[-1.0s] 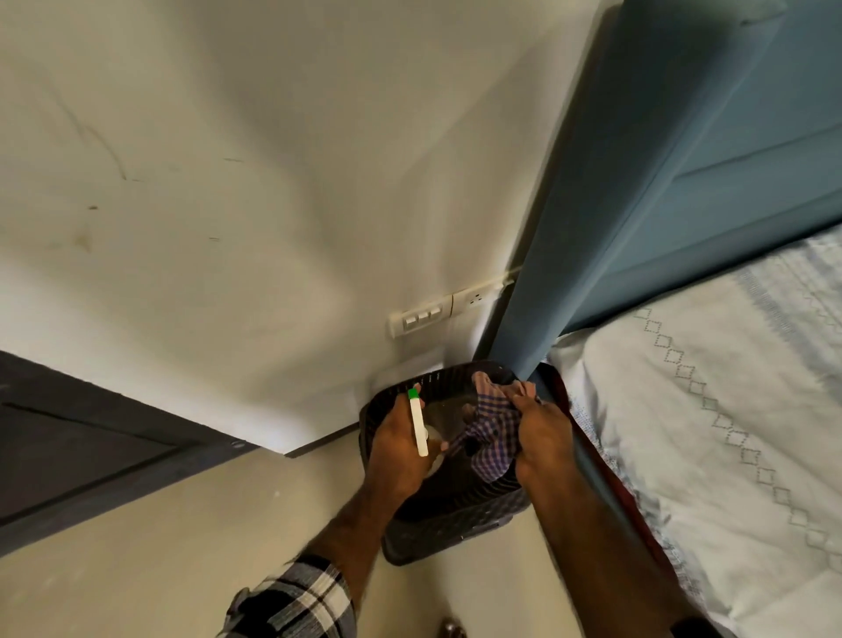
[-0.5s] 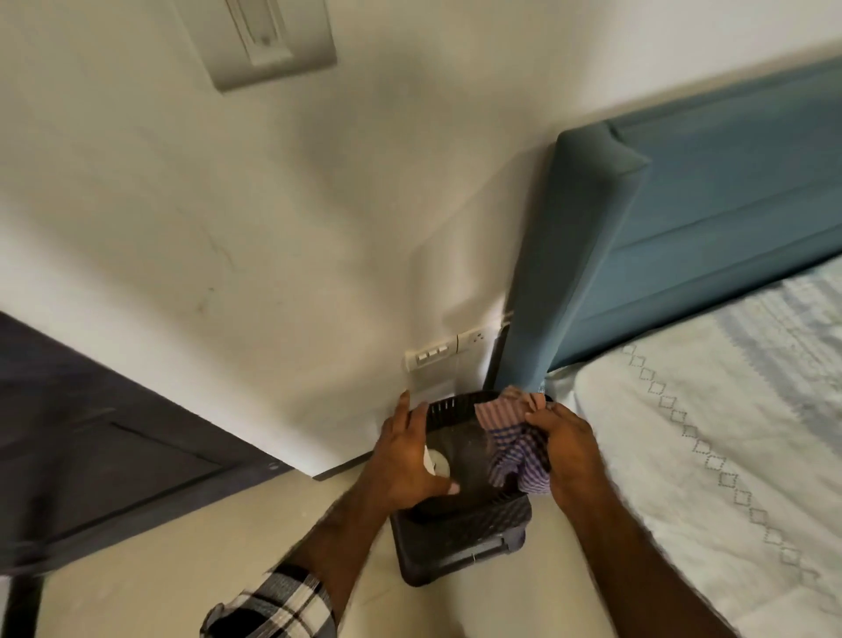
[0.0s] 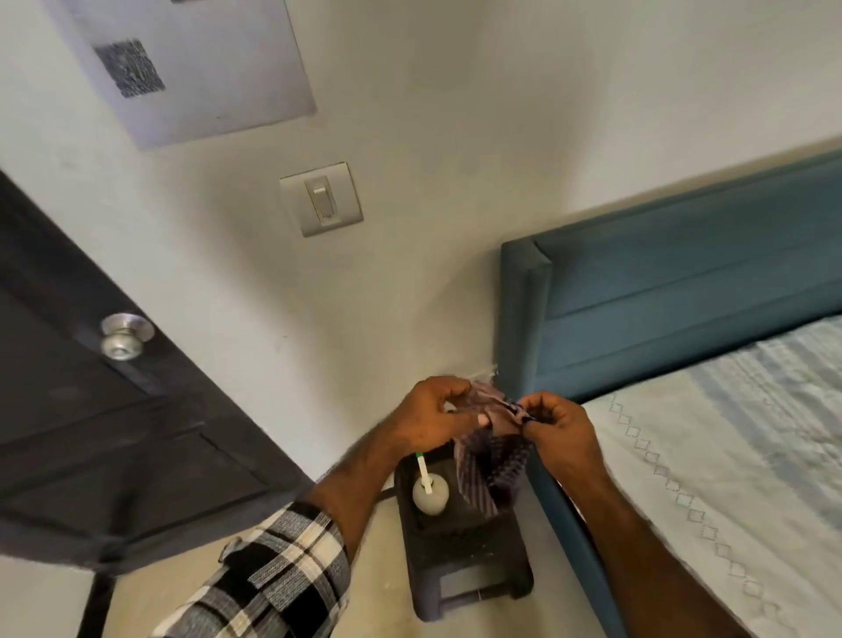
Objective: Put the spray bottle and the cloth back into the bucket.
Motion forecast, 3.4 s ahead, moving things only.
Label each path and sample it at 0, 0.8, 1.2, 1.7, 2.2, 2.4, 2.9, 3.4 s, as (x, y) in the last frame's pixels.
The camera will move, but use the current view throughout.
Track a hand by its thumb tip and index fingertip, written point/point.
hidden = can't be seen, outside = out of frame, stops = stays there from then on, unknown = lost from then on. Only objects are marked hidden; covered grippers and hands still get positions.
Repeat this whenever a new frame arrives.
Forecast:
purple checkered cloth: (489, 447) (475, 477) (445, 456) (461, 462) (468, 426) (477, 451) (499, 530) (479, 502)
left hand: (484, 411)/(486, 402) (421, 478)/(417, 459) (389, 446)/(381, 445) (407, 404)/(404, 405) (453, 404)/(445, 387) (452, 420)/(461, 410) (470, 527)/(470, 515) (459, 484)/(456, 478)
right hand: (522, 431)/(514, 416) (474, 422)/(478, 408) (508, 410)/(508, 402) (465, 387)/(472, 394) (493, 397)/(475, 378) (499, 431)/(473, 369) (522, 514)/(527, 513) (489, 469)/(490, 467)

